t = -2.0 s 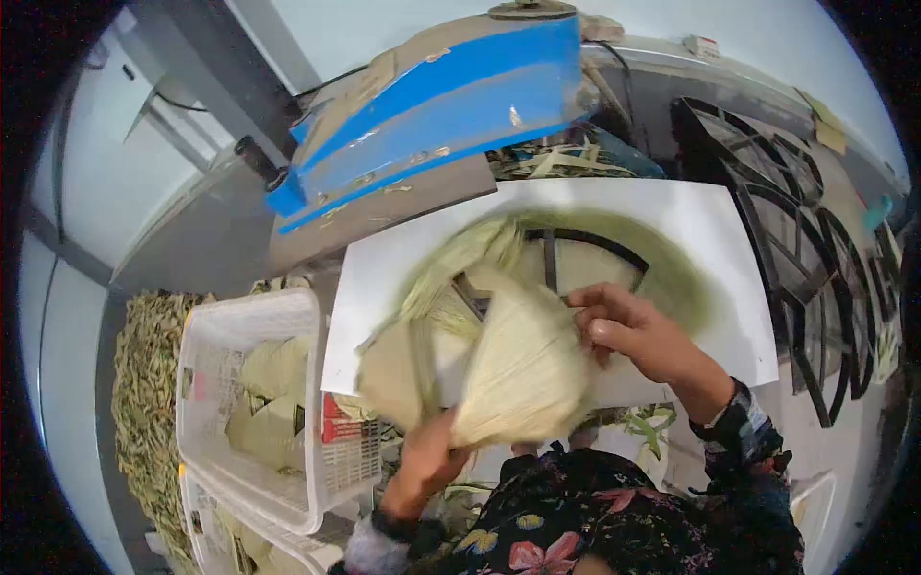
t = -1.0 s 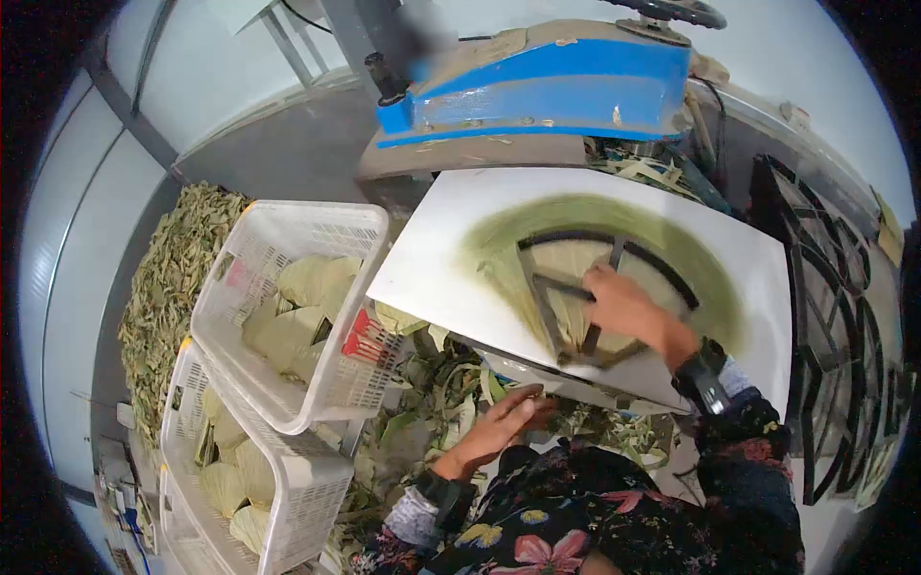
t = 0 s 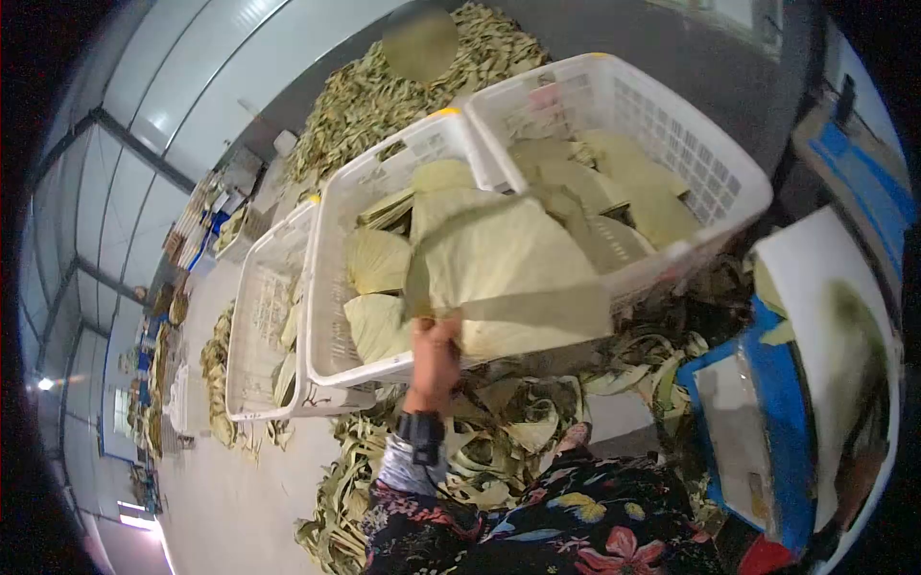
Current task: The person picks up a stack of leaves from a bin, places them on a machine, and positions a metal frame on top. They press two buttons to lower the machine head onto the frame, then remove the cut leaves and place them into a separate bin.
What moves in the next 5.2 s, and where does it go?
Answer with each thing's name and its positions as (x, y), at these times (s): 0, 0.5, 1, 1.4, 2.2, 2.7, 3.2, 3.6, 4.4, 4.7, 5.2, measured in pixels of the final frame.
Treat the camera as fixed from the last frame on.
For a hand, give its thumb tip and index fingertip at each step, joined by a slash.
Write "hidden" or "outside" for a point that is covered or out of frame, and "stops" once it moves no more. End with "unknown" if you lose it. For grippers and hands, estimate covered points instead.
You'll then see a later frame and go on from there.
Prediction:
fan-shaped leaf stack: (504, 280) (367, 324) (483, 292) hidden hidden hidden hidden hidden hidden hidden hidden
stack of pale green leaves: hidden hidden hidden outside outside outside outside hidden outside (828, 545) (848, 424)
left hand: (453, 319)/(441, 300) (329, 348)/(328, 340) (525, 352)/(541, 326) (656, 448)/(682, 443) outside outside outside outside outside (741, 572)/(749, 566) (803, 459)/(823, 453)
right hand: (862, 451)/(872, 435) (852, 436)/(864, 425) (717, 473)/(727, 461) outside outside outside outside outside outside outside (814, 459)/(821, 452)

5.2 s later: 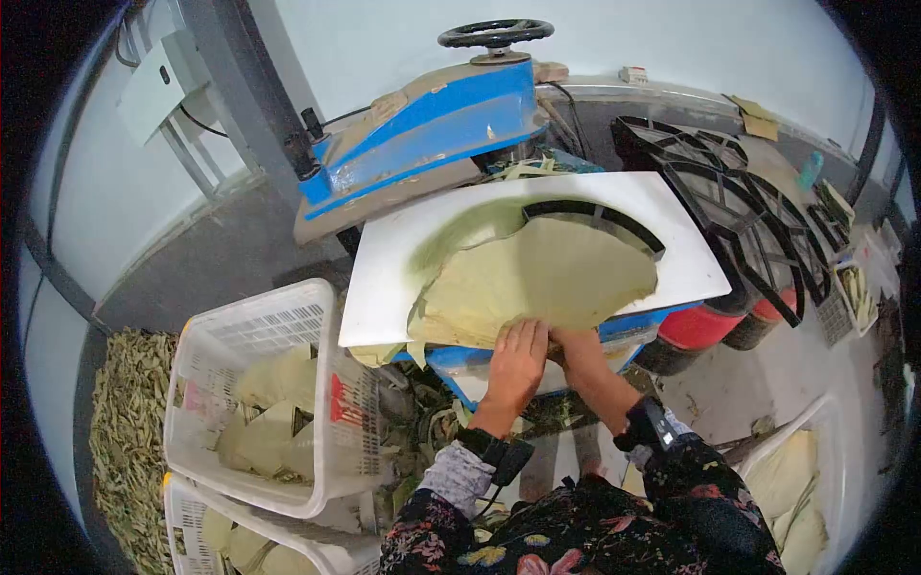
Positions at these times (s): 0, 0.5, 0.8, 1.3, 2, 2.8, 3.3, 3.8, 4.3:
black fan-shaped metal frame: (597, 218) (632, 227) (621, 188) (514, 241) (514, 256) stops
blue press swing head: (420, 132) (420, 132) (420, 132) (420, 132) (420, 132) (429, 147) (445, 179) (484, 180) (493, 194)
stack of pale green leaves: (532, 280) (517, 245) (516, 241) (496, 249) stops
left hand: (538, 351)/(540, 326) (524, 314)/(523, 294) (523, 309)/(525, 286) (527, 323)/(526, 298) (476, 308)/(481, 289) (307, 160)/(306, 162) (291, 166)/(298, 169) (341, 152)/(345, 154) (379, 172)/(380, 169)
right hand: (548, 332)/(549, 318) (612, 263)/(606, 245) (634, 187)/(639, 184) (532, 239)/(530, 235) (532, 264)/(525, 241) (518, 325)/(517, 283) (486, 243)/(492, 190) (535, 145)/(521, 154) (580, 163)/(562, 174)

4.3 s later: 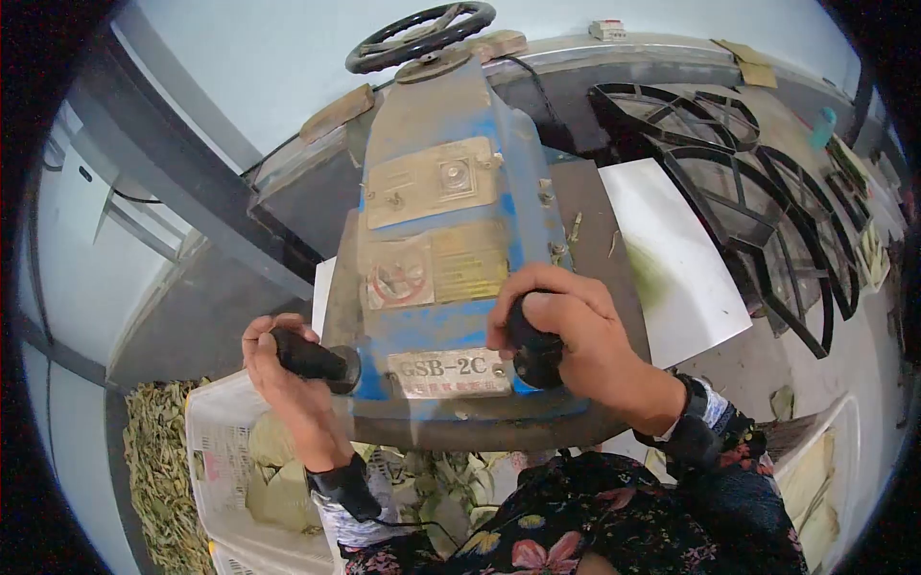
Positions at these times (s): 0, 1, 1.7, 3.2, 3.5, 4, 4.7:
blue press swing head: (446, 237) (379, 218) (354, 187) stops
leaf offcut bunch: hidden (570, 327) (471, 380) (392, 501) (455, 544) hidden hidden
left hand: (263, 332)/(266, 319) (286, 348)/(245, 321) (458, 458)/(452, 428) (455, 527)/(453, 522) (469, 550)/(444, 549) (465, 437)/(475, 436) (463, 446)/(465, 449)
right hand: (531, 307)/(500, 325) (600, 297)/(625, 264) (500, 333)/(497, 303) (453, 430)/(441, 418) stops

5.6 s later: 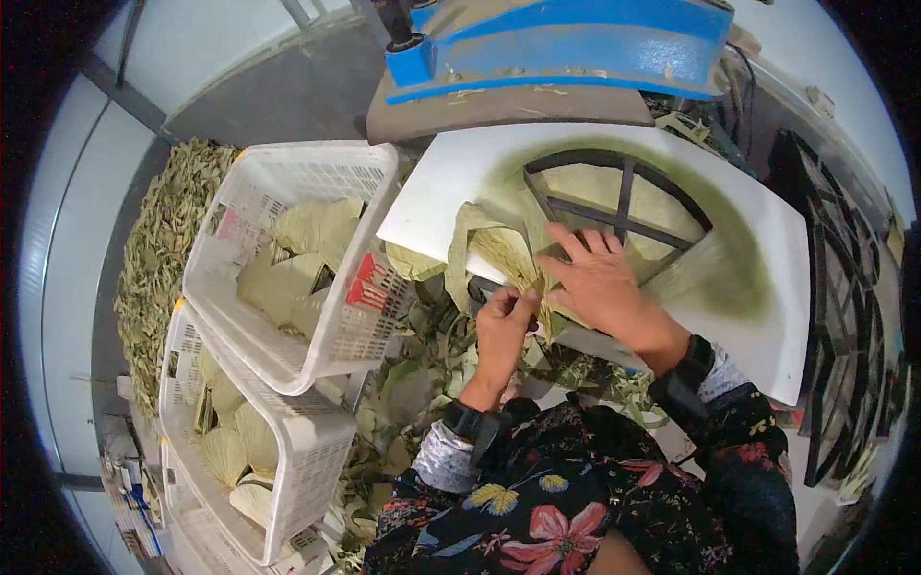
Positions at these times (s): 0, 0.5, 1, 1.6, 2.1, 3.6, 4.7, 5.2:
black fan-shaped metal frame: (622, 223) (622, 223) (622, 223) (622, 223) (620, 221) hidden (798, 317) (798, 317)
stack of pale green leaves: (612, 216) (612, 216) (612, 216) (612, 216) (600, 245) (206, 438) hidden hidden
small leaf scrap with strip: (497, 253) (458, 327) hidden hidden hidden hidden hidden hidden
left hand: (532, 292)/(530, 305) (505, 353)/(504, 341) (536, 330)/(536, 331) (540, 357)/(537, 363) (549, 306)/(562, 310) (232, 467)/(231, 460) unknown
right hand: (559, 298)/(551, 261) (560, 296)/(545, 262) (556, 296)/(541, 261) (549, 301)/(544, 266) (621, 220)/(629, 189) (765, 275)/(774, 246) unknown

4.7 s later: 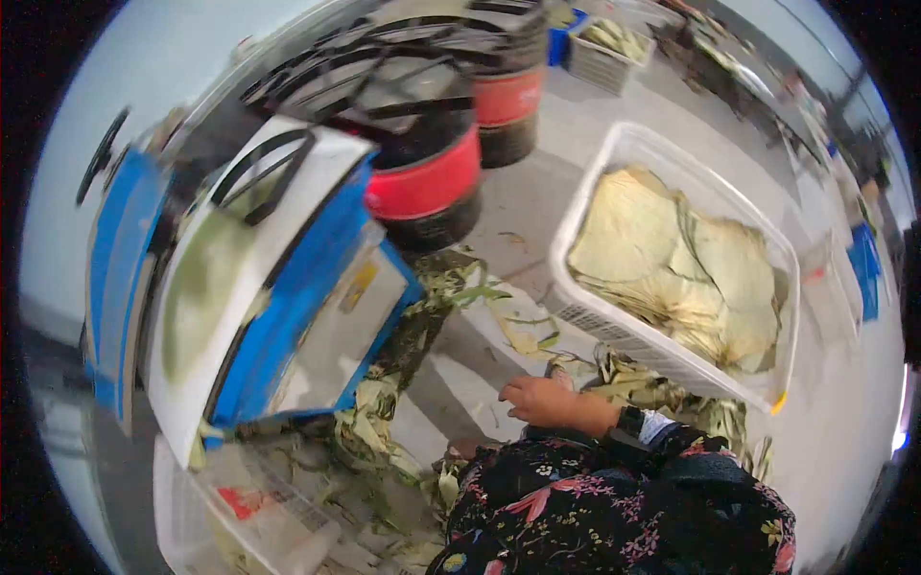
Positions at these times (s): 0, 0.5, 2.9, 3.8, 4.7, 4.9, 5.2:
black fan-shaped metal frame: (266, 172) (266, 172) (266, 172) (266, 172) (244, 163) (193, 151) (176, 284)
stack of yellowish leaves: (626, 223) (626, 223) (336, 246) (214, 274) (201, 288) (202, 294) (199, 304)

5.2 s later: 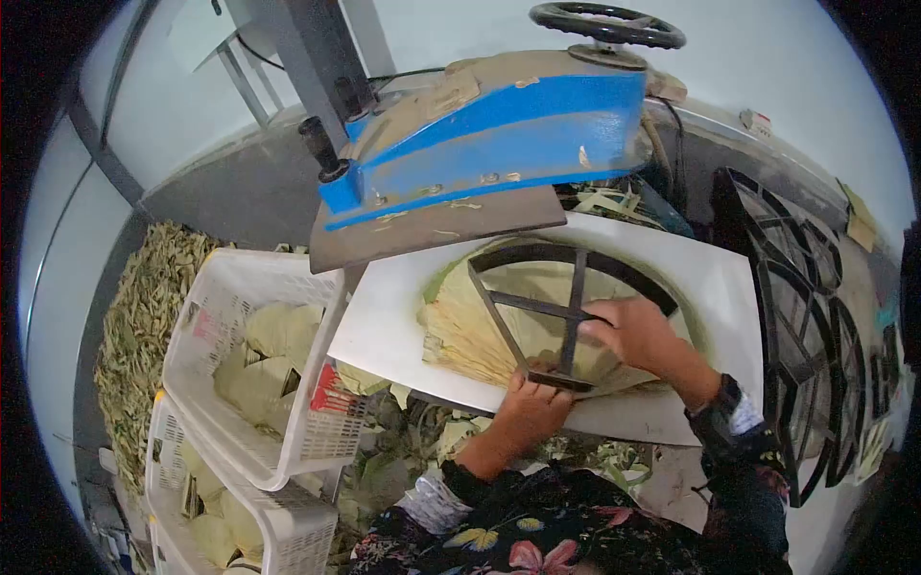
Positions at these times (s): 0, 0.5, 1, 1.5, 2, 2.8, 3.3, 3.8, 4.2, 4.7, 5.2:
blue press swing head: (486, 137) (486, 137) (486, 137) (502, 140) (510, 172) (592, 214) (579, 217) (552, 202) (505, 182) (495, 133) (495, 133)
stack of yellowish leaves: (547, 316) (547, 327) (568, 326) stops
leaf offcut bunch: hidden hidden hidden hidden hidden hidden hidden hidden (652, 346) (649, 346) (469, 368)
left hand: (560, 407)/(563, 392) (558, 411)/(561, 391) (483, 380)/(497, 362) (336, 129)/(331, 133) (337, 219)/(337, 213) (341, 199)/(360, 199) (382, 237)/(393, 231) (329, 196)/(340, 192) (353, 235)/(347, 209) (555, 428)/(584, 365) (436, 473)/(437, 446)
right hand: (587, 328)/(587, 315) (576, 326)/(578, 311) (576, 332)/(575, 318) (577, 330)/(577, 317) (593, 331)/(596, 308) (637, 305)/(611, 331) (669, 322)/(646, 339) (584, 331)/(564, 293) (683, 313)/(713, 288) (665, 323)/(668, 310) (592, 323)/(594, 297)

